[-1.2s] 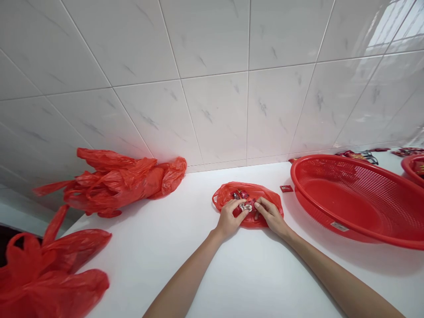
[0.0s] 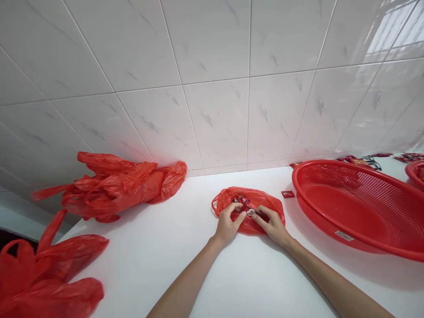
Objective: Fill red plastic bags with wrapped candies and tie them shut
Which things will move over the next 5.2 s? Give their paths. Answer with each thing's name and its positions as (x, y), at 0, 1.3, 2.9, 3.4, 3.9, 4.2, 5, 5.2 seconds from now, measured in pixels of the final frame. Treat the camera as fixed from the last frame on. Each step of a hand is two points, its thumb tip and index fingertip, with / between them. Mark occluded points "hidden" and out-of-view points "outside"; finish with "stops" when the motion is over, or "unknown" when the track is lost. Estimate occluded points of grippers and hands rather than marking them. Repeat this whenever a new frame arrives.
large red plastic basket: (363, 207) (363, 207) (384, 226) (395, 237) (419, 264) stops
small red and white wrapped candy: (250, 213) (247, 212) (241, 217) stops
right hand: (251, 212)/(256, 220) (255, 208)/(255, 207) (361, 254)/(367, 256) unknown

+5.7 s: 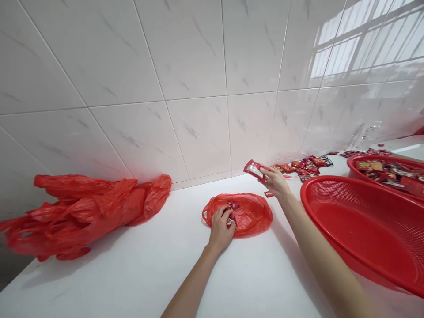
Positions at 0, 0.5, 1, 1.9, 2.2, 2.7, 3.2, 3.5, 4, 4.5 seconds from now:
red snack packet with gold emblem: (255, 170) (264, 196) (242, 217) (245, 221) (245, 220) (243, 215) (243, 215) (245, 215) (247, 211) (242, 226)
small red and white wrapped candy: (230, 222) (228, 222) hidden hidden hidden hidden hidden hidden hidden (225, 238)
left hand: (230, 220)/(234, 211) (235, 217)/(237, 212) (242, 215)/(244, 217) (246, 220)/(243, 214) (243, 217)/(243, 216) (242, 219)/(241, 213) (243, 220)/(241, 218) (237, 219)/(238, 226) (228, 240)/(233, 236) (230, 240)/(230, 228)
right hand: (255, 165)/(255, 166) (265, 202)/(263, 198) (262, 229)/(254, 214) (250, 215)/(248, 210) (249, 214)/(245, 213) (247, 219)/(244, 213) (246, 219)/(245, 214) (247, 217)/(248, 212) (249, 213)/(250, 200) (246, 229)/(245, 212)

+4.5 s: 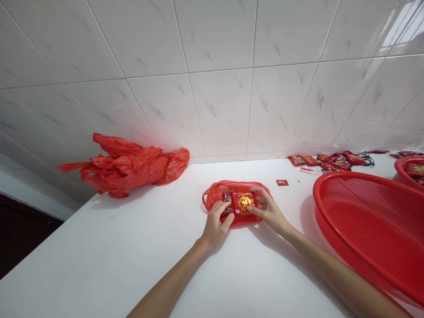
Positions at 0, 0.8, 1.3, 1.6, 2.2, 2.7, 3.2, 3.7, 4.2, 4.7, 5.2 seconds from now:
red snack packet with gold emblem: (244, 203) (243, 209) (249, 199) (244, 205) (243, 211) (241, 214) (241, 215) (240, 215) (242, 213) (245, 208) (247, 210)
small red and white wrapped candy: (227, 210) (230, 212) (232, 213) (234, 212) (228, 214) hidden hidden hidden hidden hidden (233, 218)
left hand: (232, 213)/(234, 203) (230, 209)/(230, 199) (230, 221)/(231, 200) (232, 223)/(234, 203) (233, 216)/(231, 199) (234, 215)/(230, 199) (238, 217)/(232, 199) (237, 216)/(231, 199) (237, 216)/(228, 198) (239, 220)/(237, 204) (237, 216)/(240, 219)
right hand: (247, 205)/(250, 192) (247, 211)/(250, 204) (251, 208)/(258, 203) (248, 211)/(251, 202) (251, 216)/(254, 209) (248, 224)/(249, 216) (247, 226)/(247, 218) (248, 224)/(247, 218) (250, 222)/(249, 217) (253, 217)/(252, 211) (251, 219)/(251, 209)

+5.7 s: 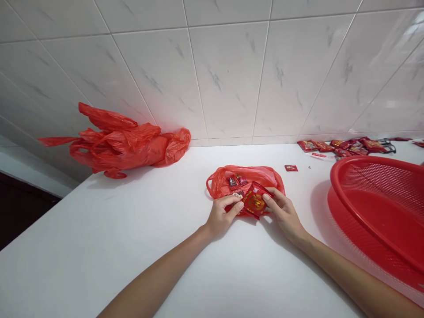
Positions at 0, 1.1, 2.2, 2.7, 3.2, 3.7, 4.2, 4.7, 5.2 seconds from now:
red plastic bag with candies: (246, 188) (246, 190) (237, 188) (257, 195) (251, 193) (256, 210) (245, 209) (255, 200) (254, 196)
red snack packet with gold emblem: (256, 201) (255, 193) hidden hidden hidden hidden hidden hidden hidden
left hand: (244, 201)/(245, 209) (221, 193)/(222, 180) (221, 112)/(224, 97) (260, 110)/(267, 112) (231, 139)/(245, 117) (262, 141)/(271, 131) (264, 139)/(263, 127) (247, 184)/(256, 182) (256, 168)/(255, 151)
right hand: (263, 194)/(259, 193) (273, 192)/(271, 180) (286, 117)/(285, 125) (269, 124)/(266, 105) (287, 134)/(275, 150) (255, 168)/(248, 163) (254, 147)/(261, 171) (256, 145)/(248, 154) (257, 148)/(247, 161)

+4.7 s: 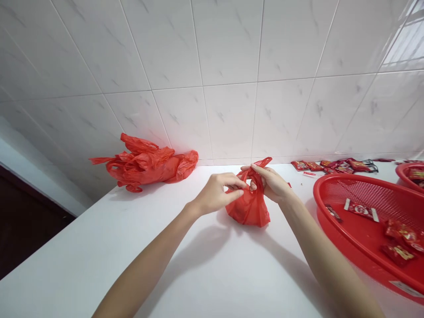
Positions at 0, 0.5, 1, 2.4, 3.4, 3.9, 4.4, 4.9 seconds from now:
red plastic bag with candies: (248, 203) (248, 201) (244, 200) (237, 203) (201, 205) (149, 217) (51, 240) (51, 240)
left hand: (243, 191)/(249, 190) (249, 180)/(249, 168) (246, 167)/(247, 173) (244, 168)/(244, 162) (195, 179)/(192, 191) unknown
right hand: (248, 163)/(243, 170) (248, 165)/(243, 175) (249, 163)/(238, 167) (245, 165)/(242, 177) (271, 155)/(266, 162) (253, 176)/(254, 183) (246, 230)/(249, 237) (244, 244)/(246, 252)

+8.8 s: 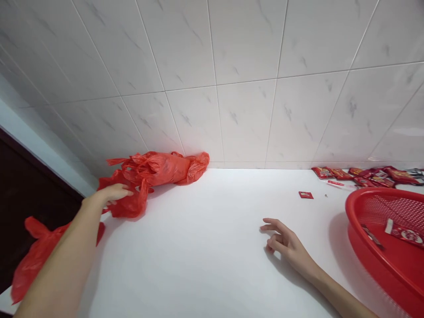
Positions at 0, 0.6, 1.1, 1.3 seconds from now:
bundle of red plastic bags: (156, 169) (170, 157) (184, 145) (191, 140)

